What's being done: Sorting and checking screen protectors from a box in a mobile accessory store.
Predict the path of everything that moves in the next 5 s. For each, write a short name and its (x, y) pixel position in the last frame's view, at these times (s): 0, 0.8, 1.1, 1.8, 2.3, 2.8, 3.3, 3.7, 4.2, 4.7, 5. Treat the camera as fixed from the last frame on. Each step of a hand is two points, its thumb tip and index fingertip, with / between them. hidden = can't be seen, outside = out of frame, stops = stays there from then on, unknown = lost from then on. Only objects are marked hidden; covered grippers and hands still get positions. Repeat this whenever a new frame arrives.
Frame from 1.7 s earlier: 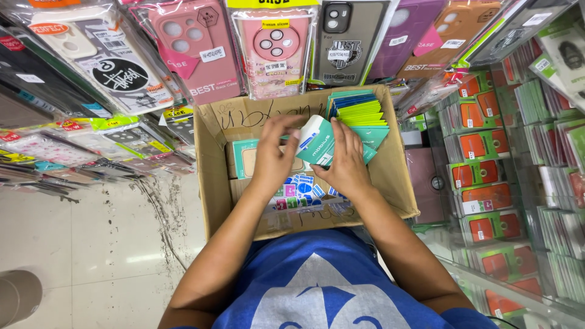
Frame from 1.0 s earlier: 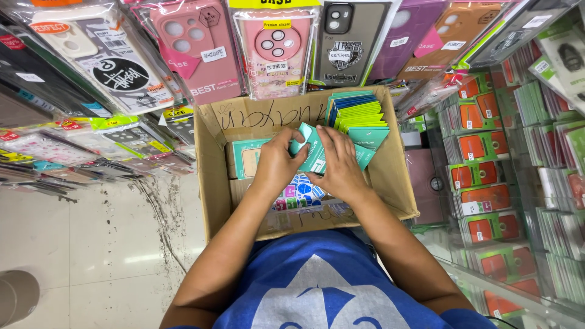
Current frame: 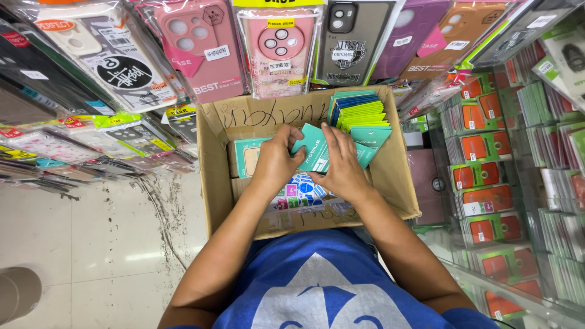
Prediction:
teal screen protector sleeve: (320, 151) (318, 151) (319, 151) (318, 154) (317, 155) (355, 158) (373, 148) stops
teal screen protector sleeve: (244, 155) (244, 155) (244, 155) (244, 155) (244, 155) (244, 155) (244, 155) (282, 144) (295, 138) (323, 173) (317, 184)
tan matte ceramic screen protector: (252, 161) (252, 161) (252, 161) (252, 161) (252, 161) (252, 161) (252, 161) (285, 159) (301, 154) (321, 179) (314, 154)
left hand: (305, 150)/(297, 137) (313, 154)/(300, 136) (309, 154)/(301, 139) (310, 154)/(299, 141) (304, 149)/(296, 135) (305, 151)/(299, 135) (288, 148)/(282, 134) (268, 166)/(270, 151) (294, 163)/(285, 139) (318, 165)/(320, 145) (293, 137)/(287, 130)
right hand: (309, 175)/(325, 124) (309, 175)/(321, 127) (307, 176)/(321, 128) (306, 177)/(321, 130) (304, 183)/(320, 130) (378, 151)/(383, 142) (334, 151)/(335, 139) (314, 152)/(310, 133) (320, 136)/(320, 132) (327, 134)/(324, 132) (331, 139)/(325, 134)

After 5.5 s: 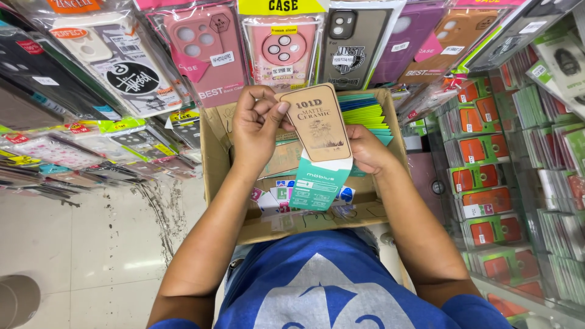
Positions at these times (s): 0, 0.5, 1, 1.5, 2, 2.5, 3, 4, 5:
teal screen protector sleeve: (319, 183) (317, 186) (315, 184) (313, 184) (322, 139) (316, 141) (316, 139) (322, 141) (325, 140)
tan matte ceramic screen protector: (317, 123) (319, 127) (328, 138) (327, 151) (290, 112) (306, 132) hidden hidden hidden
colorful cleaning wipe packets: hidden hidden hidden hidden hidden (292, 194) (292, 194) (310, 201) (301, 126)
left hand: (284, 104)/(274, 98) (294, 101)/(284, 95) (314, 117)/(307, 108) (318, 136)/(322, 128) (264, 111)/(258, 106) (298, 148)/(298, 139) (285, 129)/(284, 127) (309, 191)/(319, 186) (300, 133)/(292, 123)
right hand: (333, 147)/(323, 138) (326, 145)/(317, 139) (321, 136)/(311, 121) (331, 146)/(321, 138) (308, 165)/(341, 111) (312, 165)/(332, 115) (313, 168)/(335, 117) (312, 169)/(338, 119) (315, 166)/(341, 119)

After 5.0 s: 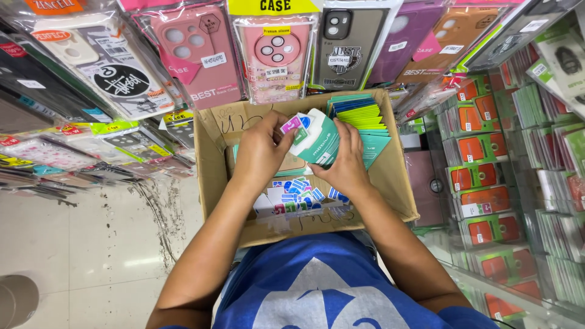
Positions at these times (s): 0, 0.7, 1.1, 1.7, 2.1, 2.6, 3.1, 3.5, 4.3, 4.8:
teal screen protector sleeve: (321, 141) (320, 140) (316, 145) (321, 146) (321, 146) (320, 148) (320, 149) (321, 149) (358, 153) (371, 151)
teal screen protector sleeve: (237, 156) (237, 156) (237, 156) (237, 156) (237, 156) (237, 156) (237, 156) (237, 156) (237, 156) (286, 148)
left hand: (296, 133)/(287, 124) (298, 131)/(291, 119) (294, 135)/(291, 136) (307, 149)/(296, 138) (306, 148)/(295, 137) (307, 148)/(296, 138) (305, 143)/(295, 130) (302, 142)/(295, 136) (307, 156)/(303, 138) (269, 162)/(271, 156)
right hand: (311, 167)/(337, 119) (310, 167)/(336, 119) (309, 171)/(329, 122) (310, 170)/(324, 124) (309, 170)/(323, 124) (307, 172)/(323, 125) (306, 173)/(325, 125) (306, 173)/(324, 125) (374, 155)/(382, 137) (306, 166)/(311, 152)

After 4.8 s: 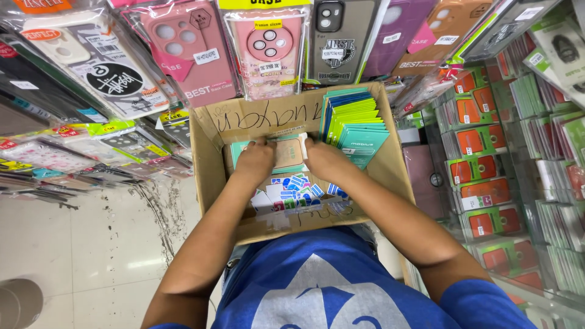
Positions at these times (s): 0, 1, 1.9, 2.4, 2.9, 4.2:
teal screen protector sleeve: (285, 143) (298, 131) (304, 180) (303, 183) (302, 184) (317, 142)
tan matte ceramic screen protector: (286, 154) (296, 153) (305, 102) (308, 113) (316, 125) (296, 125)
left hand: (268, 158)/(271, 153) (290, 159)/(278, 140) (297, 107)/(296, 95) (299, 117)/(296, 98) (309, 109)/(308, 69) (281, 125)/(273, 116)
right hand: (306, 162)/(311, 148) (320, 132)/(321, 127) (331, 137)/(319, 135) (328, 134)/(316, 130) (326, 130)/(316, 122) (303, 166)/(336, 103)

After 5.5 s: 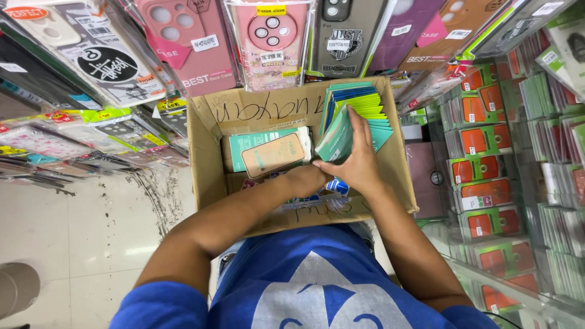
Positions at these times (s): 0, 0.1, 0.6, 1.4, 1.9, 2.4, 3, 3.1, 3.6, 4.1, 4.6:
teal screen protector sleeve: (335, 137) (333, 138) (330, 141) (328, 142) (328, 142) (324, 145) (320, 146) (319, 146) (317, 144) (319, 142) (323, 137)
colorful cleaning wipe packets: hidden hidden hidden (304, 179) (304, 178) (288, 172) (304, 135) (300, 132) (299, 138) hidden hidden
left hand: (321, 187)/(329, 181) (326, 187)/(338, 185) (313, 185)/(323, 183) (293, 183)/(299, 179) (294, 183)/(298, 182) (276, 168)/(280, 159) (301, 146)/(293, 138) (296, 138)/(287, 128) (298, 143)/(293, 126) (308, 151)/(310, 135) (314, 160)/(311, 132)
right hand: (315, 164)/(351, 107) (315, 165)/(349, 108) (313, 169)/(342, 111) (311, 170)/(340, 112) (312, 169)/(340, 111) (311, 173)/(336, 114) (311, 172)/(329, 116) (310, 172)/(328, 117) (309, 171)/(326, 117) (310, 170)/(326, 118) (313, 161)/(337, 111)

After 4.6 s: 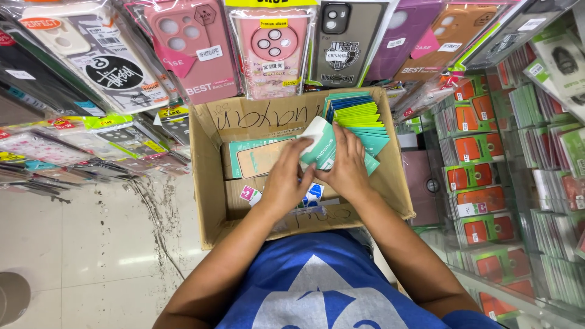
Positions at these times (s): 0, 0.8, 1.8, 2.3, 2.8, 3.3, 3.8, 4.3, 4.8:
teal screen protector sleeve: (323, 147) (317, 156) (315, 157) (315, 159) (341, 171) (344, 159) (355, 157) stops
teal screen protector sleeve: (253, 147) (253, 147) (253, 147) (253, 147) (253, 147) (253, 147) (274, 155) (279, 153) (292, 161)
tan matte ceramic screen protector: (261, 159) (261, 159) (261, 159) (261, 159) (261, 159) (261, 159) (282, 159) (286, 157) (299, 165)
left hand: (314, 169)/(312, 142) (309, 161)/(299, 153) (308, 160)/(296, 152) (304, 155)/(298, 152) (309, 170)/(304, 153) (278, 153)/(277, 137) (269, 167)/(271, 141) (277, 179)/(269, 143) (287, 162)/(294, 113)
right hand: (313, 170)/(336, 123) (311, 180)/(317, 134) (308, 184)/(318, 134) (308, 186)/(318, 135) (350, 162)/(346, 154) (348, 145)/(352, 125) (312, 157)/(307, 137) (317, 152)/(314, 145) (322, 122)/(321, 124)

